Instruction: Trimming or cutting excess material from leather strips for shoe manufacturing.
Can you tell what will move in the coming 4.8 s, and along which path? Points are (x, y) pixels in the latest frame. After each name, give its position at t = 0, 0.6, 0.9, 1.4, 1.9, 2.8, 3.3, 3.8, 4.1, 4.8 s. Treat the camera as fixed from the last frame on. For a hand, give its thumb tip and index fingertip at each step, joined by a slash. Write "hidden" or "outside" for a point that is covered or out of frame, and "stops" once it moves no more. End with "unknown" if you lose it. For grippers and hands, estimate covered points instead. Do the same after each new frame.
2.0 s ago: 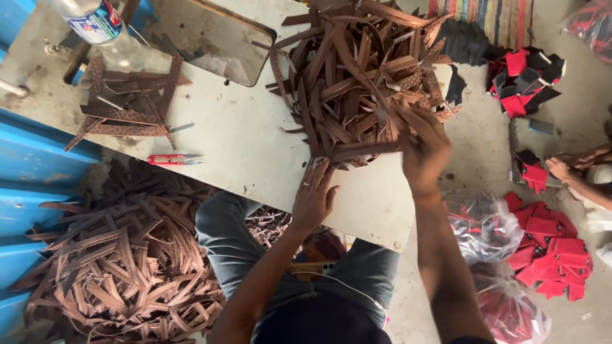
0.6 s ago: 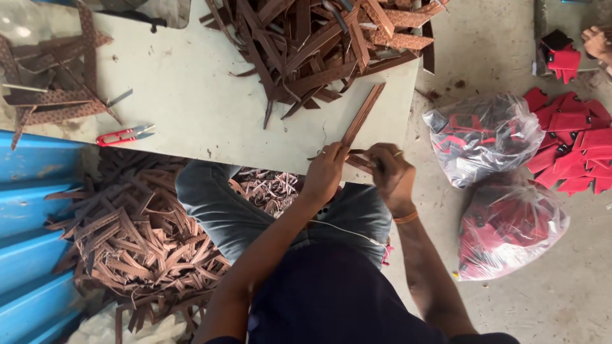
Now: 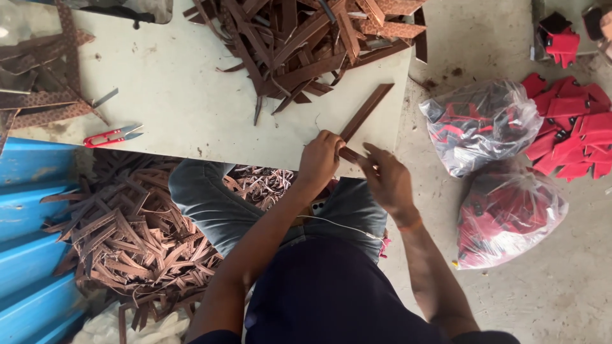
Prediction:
small metal thread snips: (372, 164) (378, 163) (362, 157) (359, 156) (355, 153) (359, 154) (357, 154) (349, 152) (352, 152) (345, 151)
left hand: (341, 145)/(340, 145) (346, 149)/(343, 146) (339, 154)/(340, 146) (337, 161)/(341, 148) (336, 146)/(338, 144) (335, 151)/(337, 147) (337, 156)/(338, 147) (332, 147)/(332, 144) (334, 150)/(334, 145) (329, 143)/(331, 143)
right hand: (364, 159)/(369, 144) (363, 165)/(372, 151) (355, 159)/(363, 152) (351, 155)/(359, 153) (356, 153)/(359, 152) (355, 155)/(360, 152) (355, 152)/(357, 150) (352, 154)/(355, 153) (348, 155)/(357, 150) (347, 151)/(354, 150)

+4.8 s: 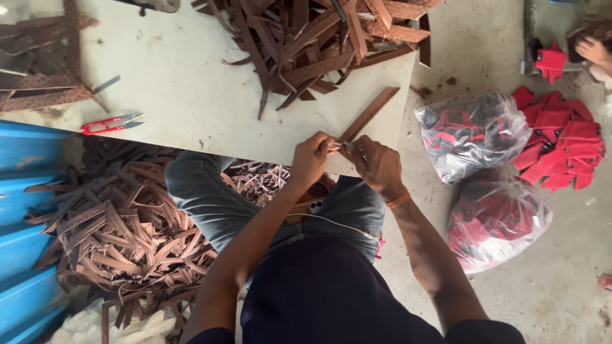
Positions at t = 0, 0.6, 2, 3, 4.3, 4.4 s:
left hand: (333, 140)/(335, 140) (328, 138)/(331, 141) (327, 141)/(327, 144) (315, 140)/(320, 142) (307, 135)/(313, 141) (307, 137)/(313, 143)
right hand: (351, 148)/(358, 147) (345, 151)/(356, 148) (343, 151)/(355, 146) (345, 151)/(353, 147) (336, 152)/(348, 144) (335, 152)/(349, 142)

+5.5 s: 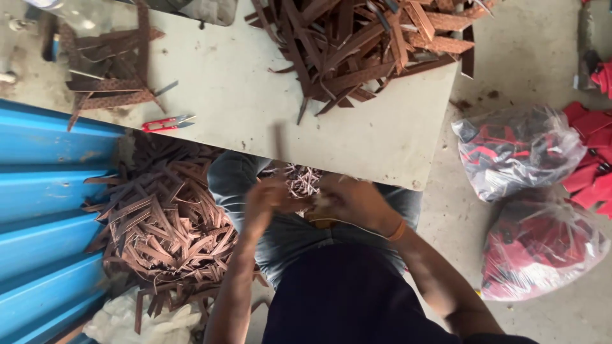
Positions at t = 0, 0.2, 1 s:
brown V-shaped leather strap: (283, 182) (161, 184) hidden
left hand: (275, 190)/(282, 188) (166, 210)/(182, 207) (354, 142)/(354, 126)
right hand: (319, 206)/(321, 188) (346, 139)/(348, 127) (402, 151)/(396, 154)

